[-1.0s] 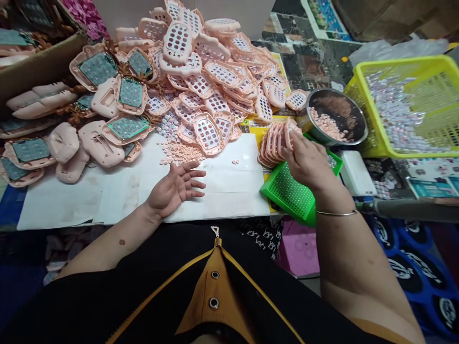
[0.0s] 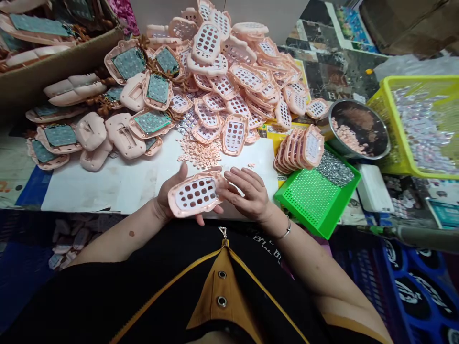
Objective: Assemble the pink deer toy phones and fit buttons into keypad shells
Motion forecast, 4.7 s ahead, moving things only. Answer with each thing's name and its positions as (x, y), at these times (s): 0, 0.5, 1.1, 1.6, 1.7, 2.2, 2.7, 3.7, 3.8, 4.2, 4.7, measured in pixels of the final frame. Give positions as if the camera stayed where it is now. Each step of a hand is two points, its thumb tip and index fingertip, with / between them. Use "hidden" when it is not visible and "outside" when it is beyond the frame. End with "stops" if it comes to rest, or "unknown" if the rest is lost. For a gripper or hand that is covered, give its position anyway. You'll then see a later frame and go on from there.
pink toy phone front shell: (196, 194) (178, 166) (171, 160) (138, 157) (173, 170) (198, 179) (193, 173) (162, 166) (160, 166) (174, 173) (194, 181)
white keypad button sheet: hidden hidden hidden hidden hidden hidden hidden (196, 116) (197, 132) (205, 163) (193, 173)
small pink button piece: hidden hidden hidden hidden (226, 172) (199, 197) (195, 191) (172, 185) (170, 185) (181, 192) hidden
left hand: (189, 166)/(221, 171) (170, 152)/(188, 148) (148, 140)/(176, 139) (88, 138)/(144, 125) (142, 149)/(180, 143) (188, 185)/(217, 168) (186, 178)/(213, 165) (140, 152)/(181, 151) (139, 157)/(181, 149) (145, 161)/(198, 158) (173, 177)/(212, 165)
right hand: (226, 192)/(215, 191) (216, 156)/(215, 161) (238, 175)/(232, 173) (228, 174)/(224, 173) (228, 175)/(222, 174) (208, 198)/(199, 199) (201, 200)/(194, 194) (200, 118)/(206, 120) (198, 125)/(204, 129) (205, 167)/(206, 160) (210, 190)/(195, 183)

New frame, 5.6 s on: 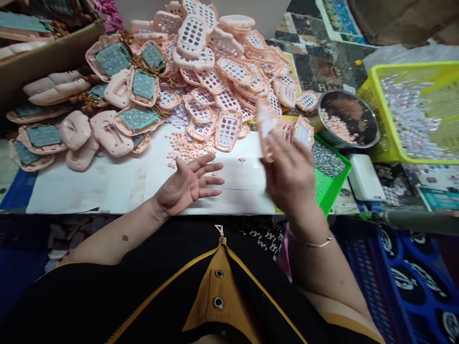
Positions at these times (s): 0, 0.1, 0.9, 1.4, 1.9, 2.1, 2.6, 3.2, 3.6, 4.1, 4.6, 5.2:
pink toy phone front shell: (268, 129) (312, 115) (292, 121) (317, 120) (303, 136) stops
pink toy phone front shell: (228, 130) (228, 130) (228, 130) (228, 130) (228, 130) (228, 130) (227, 134) (167, 171) (146, 164) (151, 166) (176, 183) (186, 187)
white keypad button sheet: (267, 125) (313, 115) (292, 118) (297, 128) (302, 138) (306, 138) stops
white keypad button sheet: hidden hidden hidden hidden hidden hidden hidden hidden hidden (189, 125) (199, 165) (209, 162)
left hand: (179, 152)/(216, 157) (186, 152)/(216, 160) (168, 147)/(198, 156) (177, 148)/(202, 158) (179, 149)/(202, 158) (175, 149)/(200, 158) (171, 148)/(202, 160) (165, 177)/(183, 160) (146, 164)/(154, 137) (130, 150)/(159, 148) (152, 180)/(192, 162) (153, 173)/(205, 164)
right hand: (261, 161)/(258, 137) (293, 144)/(293, 126) (274, 131)/(270, 135) (318, 136)/(314, 130) (294, 139)/(296, 127) (261, 132)/(260, 125) (234, 126)/(225, 118) (168, 153)/(171, 151) (175, 123)/(179, 129) (197, 121)/(195, 127) (200, 151)/(204, 156) (217, 164)/(208, 160)

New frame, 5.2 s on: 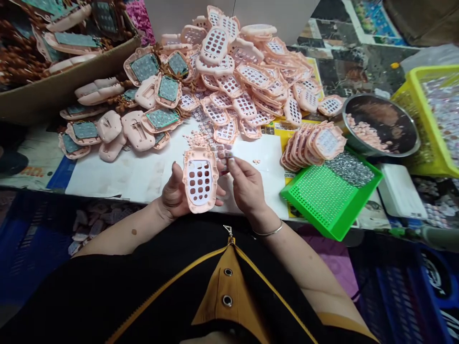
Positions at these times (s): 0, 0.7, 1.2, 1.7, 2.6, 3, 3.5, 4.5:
pink toy phone front shell: (200, 181) (219, 177) (218, 177) (216, 176) (218, 176) (221, 175) (240, 184) (231, 175)
white keypad button sheet: (224, 159) (228, 183) (226, 181) (221, 176) (224, 177) (231, 179) (229, 179) (227, 180)
left hand: (173, 162)/(220, 160) (206, 179)/(232, 159) (203, 176)/(232, 159) (192, 166)/(231, 161) (183, 160)/(227, 154) (194, 166)/(225, 150) (233, 179)/(245, 165) (245, 193)/(238, 166)
right hand: (231, 161)/(223, 157) (215, 197)/(214, 177) (207, 208)/(211, 174) (207, 217)/(204, 182) (216, 225)/(235, 176) (208, 230)/(210, 190) (230, 201)/(221, 175) (244, 183)/(229, 172)

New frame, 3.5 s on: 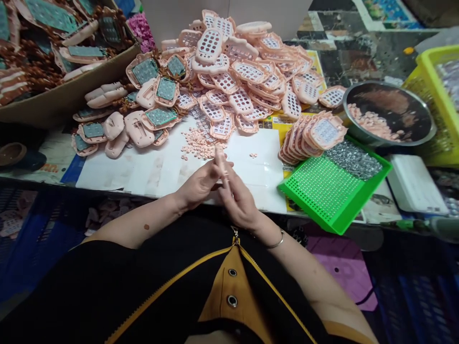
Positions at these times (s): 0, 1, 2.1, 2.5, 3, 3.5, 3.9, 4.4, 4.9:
pink toy phone front shell: (222, 169) (223, 162) (195, 168) (191, 168) (187, 165) (264, 136) stops
white keypad button sheet: (211, 162) (224, 163) (196, 167) (192, 167) (188, 163) (265, 137) stops
left hand: (218, 166)/(237, 157) (232, 182)/(231, 158) (192, 169)/(211, 159) (193, 174)/(207, 159) (189, 170)/(205, 152) (224, 181)/(231, 168) (252, 179)/(262, 162) (212, 169)/(215, 154) (211, 168)/(199, 128)
right hand: (220, 191)/(212, 167) (235, 174)/(221, 164) (209, 183)/(198, 184) (206, 191)/(193, 183) (201, 199)/(194, 182) (266, 148)/(259, 159) (265, 152)/(260, 154) (225, 131)/(222, 135) (228, 123)/(228, 134)

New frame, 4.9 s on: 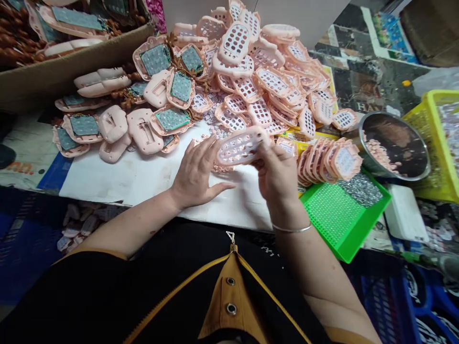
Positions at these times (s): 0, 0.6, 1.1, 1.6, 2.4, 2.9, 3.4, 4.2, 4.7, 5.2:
pink toy phone front shell: (240, 148) (194, 166) (195, 167) (215, 179) (217, 183) (213, 179) (211, 178) (177, 169) (175, 168) (203, 180)
white keypad button sheet: hidden hidden (255, 144) (214, 178) (218, 174) (207, 183) (209, 175) (177, 166) (177, 167) (202, 176)
left hand: (229, 186)/(225, 143) (172, 133)/(207, 149) (171, 137)/(212, 152) (188, 143)/(238, 167) (191, 150)/(238, 165) (187, 149)/(236, 174) (189, 151)/(231, 166) (146, 146)/(186, 146) (147, 143)/(187, 146) (177, 153)/(212, 155)
right hand: (259, 143)/(253, 152) (227, 150)/(225, 145) (266, 140)/(265, 150) (232, 192)/(219, 183) (234, 194)/(229, 183) (207, 224)/(205, 191) (204, 217)/(207, 186) (206, 149)/(205, 153) (211, 138)/(210, 139) (224, 180)/(215, 175)

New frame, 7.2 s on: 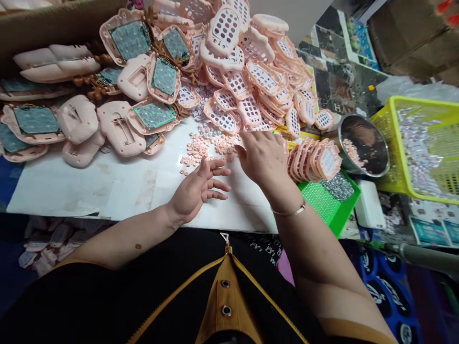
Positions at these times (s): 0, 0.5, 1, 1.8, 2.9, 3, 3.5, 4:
pink toy phone front shell: (222, 117) (218, 135) (175, 160) (192, 166) (189, 167) (190, 166) (179, 162) (186, 161)
white keypad button sheet: hidden hidden hidden (197, 168) (188, 165) (189, 164) (175, 158) (186, 161)
left hand: (209, 153)/(225, 164) (206, 157)/(201, 142) (151, 139)/(174, 140) (172, 147)/(196, 149) (171, 146)/(198, 148) (170, 147)/(198, 147) (149, 139)/(183, 137) (165, 139)/(193, 138)
right hand: (239, 145)/(238, 137) (220, 157)/(219, 163) (212, 129)/(215, 129) (210, 176)/(197, 172) (203, 191)/(197, 162) (216, 149)/(214, 144) (223, 136)/(223, 140) (229, 172)/(223, 170)

